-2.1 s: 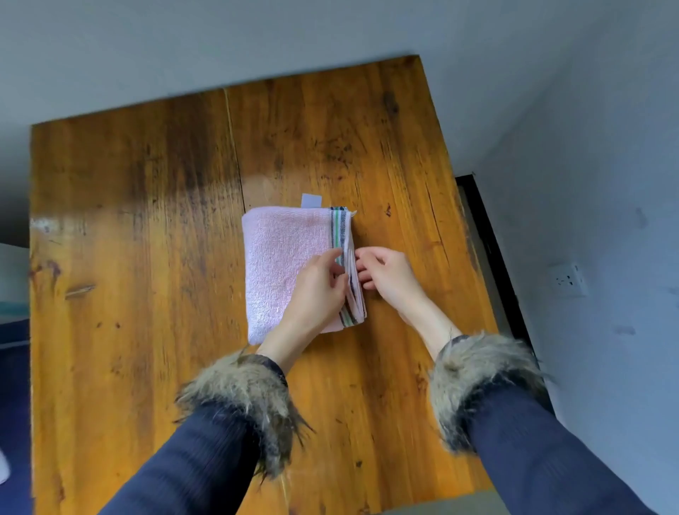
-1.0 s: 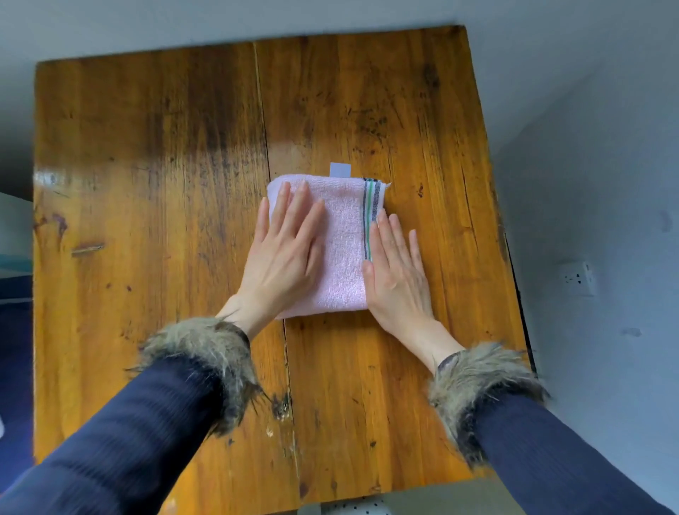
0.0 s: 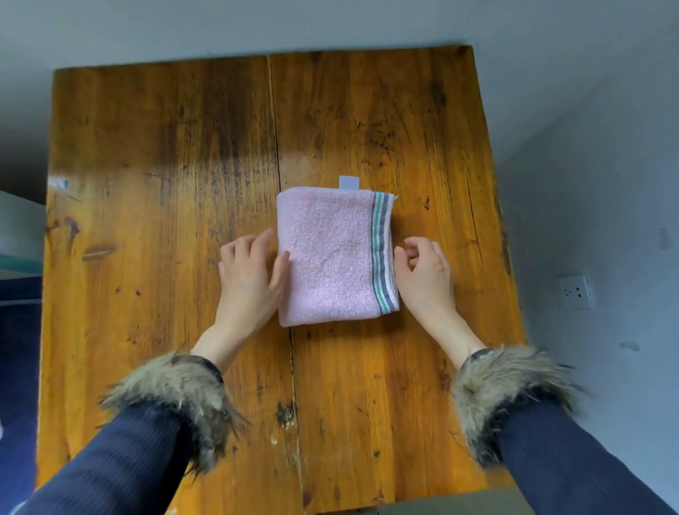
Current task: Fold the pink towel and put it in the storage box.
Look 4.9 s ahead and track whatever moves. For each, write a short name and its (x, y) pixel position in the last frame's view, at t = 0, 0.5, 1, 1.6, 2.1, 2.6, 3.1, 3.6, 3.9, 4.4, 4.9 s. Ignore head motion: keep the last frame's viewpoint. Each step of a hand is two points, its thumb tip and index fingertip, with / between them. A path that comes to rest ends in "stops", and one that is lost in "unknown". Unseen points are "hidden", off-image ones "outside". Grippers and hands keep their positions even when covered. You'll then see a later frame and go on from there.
pink towel with striped edge: (336, 256) (337, 255) (294, 299) outside hidden outside outside outside outside stops
left hand: (285, 252)/(271, 233) (305, 246)/(282, 257) (247, 297)/(246, 288) outside unknown
right hand: (400, 247)/(402, 243) (375, 240)/(374, 249) (332, 272)/(328, 269) outside outside outside outside outside outside outside outside

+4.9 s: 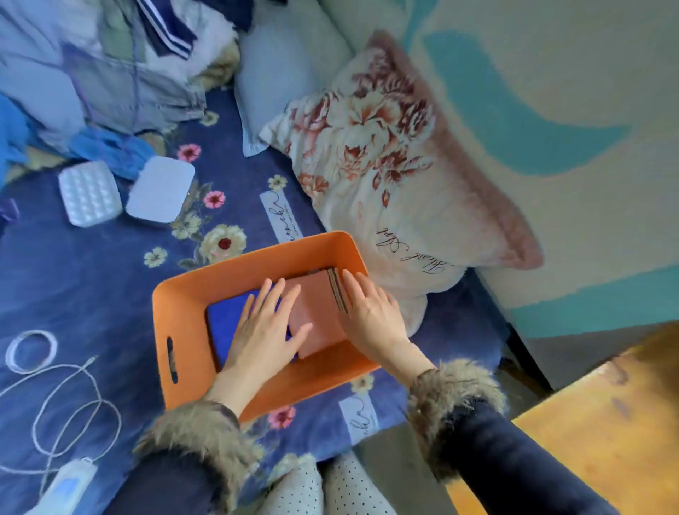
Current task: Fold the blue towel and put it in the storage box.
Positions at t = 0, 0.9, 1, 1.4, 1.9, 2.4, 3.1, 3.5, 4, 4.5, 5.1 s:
left hand: (312, 318)/(294, 283) outside outside unknown
right hand: (342, 307)/(346, 264) outside outside unknown

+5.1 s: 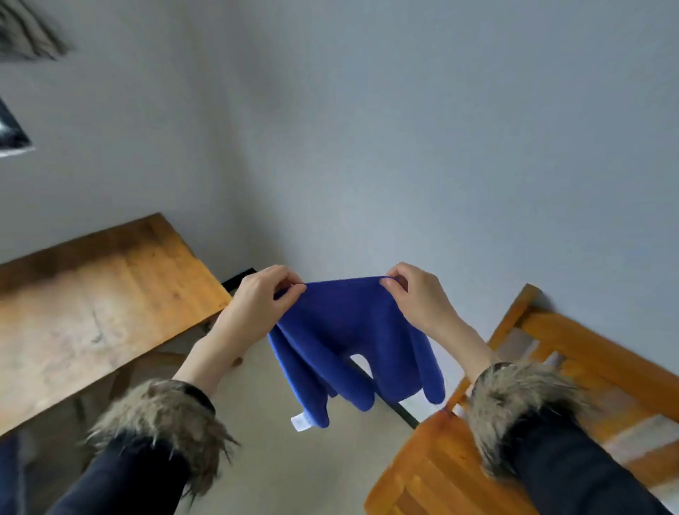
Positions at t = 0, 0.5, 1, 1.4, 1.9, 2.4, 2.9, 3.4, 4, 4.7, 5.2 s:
blue towel with white tag: (352, 329) (40, 370) (27, 316) (49, 295) (78, 294) (96, 303) (98, 308) (60, 311) (68, 323) stops
left hand: (300, 286)/(302, 291) outside outside outside (28, 271)/(22, 278) (39, 295)/(40, 293) (30, 331)/(23, 338) outside outside (20, 328)/(18, 320) (96, 284)/(97, 284)
right hand: (383, 278)/(387, 289) (117, 257)/(121, 268) (69, 248)/(78, 255) (79, 240)/(87, 246) (101, 241)/(110, 245) (92, 275)/(99, 274) (78, 305)/(85, 295) (78, 306)/(88, 296) (42, 311)/(58, 295) (78, 302)/(82, 293) (133, 260)/(136, 261)

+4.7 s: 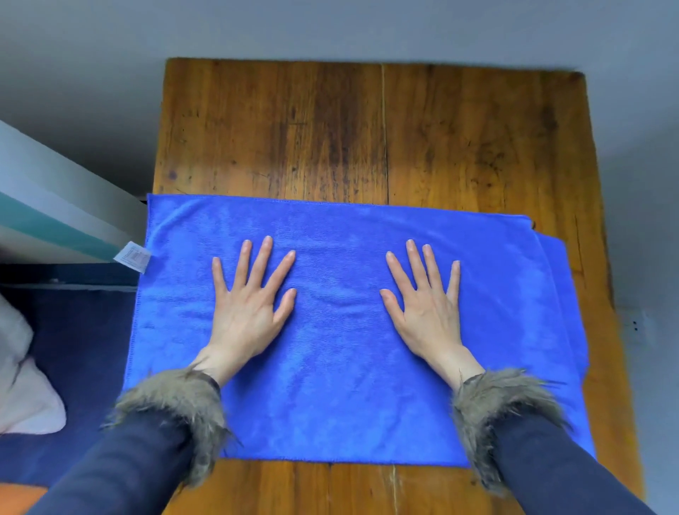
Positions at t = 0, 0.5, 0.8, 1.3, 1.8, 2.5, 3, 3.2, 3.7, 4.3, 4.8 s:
blue towel with white tag: (359, 331) (359, 331) (359, 331) (397, 328) (394, 324) (422, 335) (432, 337) (429, 336) (418, 334) (392, 331) (364, 340)
left hand: (291, 291)/(288, 254) (444, 294)/(429, 261) (506, 311)/(487, 268) (518, 315)/(492, 262) (509, 310)/(491, 262) (567, 349)/(568, 311) (544, 422)/(554, 359) (545, 422)/(556, 358) (563, 382)/(560, 389) (570, 402)/(566, 412) (525, 389)/(518, 410)
right hand: (386, 289)/(393, 254) (542, 282)/(531, 264) (561, 304)/(573, 296) (633, 266)/(634, 270) (607, 333)/(633, 343) (662, 344)/(663, 378) (663, 372)/(664, 382) (657, 379)/(648, 388) (628, 374)/(632, 388) (632, 278)/(655, 294) (604, 236)/(611, 231)

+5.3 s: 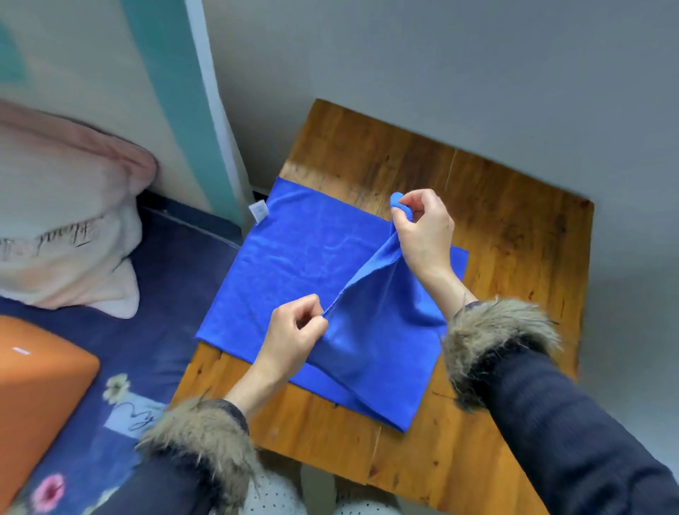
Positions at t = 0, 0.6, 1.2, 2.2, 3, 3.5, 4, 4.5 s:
blue towel with white tag: (339, 297) (310, 287) (339, 298) (380, 348) (375, 342) (378, 339) (378, 341) (383, 336)
left hand: (323, 323)/(306, 329) (236, 303)/(235, 296) (269, 284)/(270, 266) (324, 250)/(327, 251) (310, 233)/(305, 233) (311, 242)/(309, 237) (313, 242)/(312, 236) (304, 226)/(306, 223)
right hand: (400, 210)/(397, 205) (342, 228)/(333, 230) (386, 275)/(401, 261) (472, 288)/(471, 290) (466, 253)/(465, 253) (455, 252)/(457, 253) (460, 254)/(459, 254) (491, 264)/(492, 261)

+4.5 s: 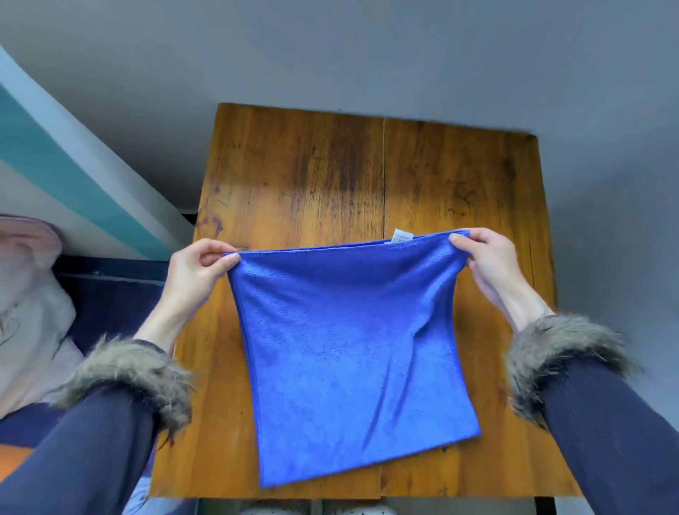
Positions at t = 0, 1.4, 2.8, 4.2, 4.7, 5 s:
blue towel with white tag: (355, 350) (383, 301) (377, 216) (356, 303) (353, 300) (350, 299)
left hand: (238, 254)/(237, 252) outside (124, 14)/outside (250, 244)/(267, 239) (257, 234)/(268, 229) (269, 237)/(263, 214)
right hand: (450, 238)/(450, 236) outside (644, 97)/(651, 76) (466, 273)/(457, 266) (450, 255)/(445, 249) (446, 254)/(453, 241)

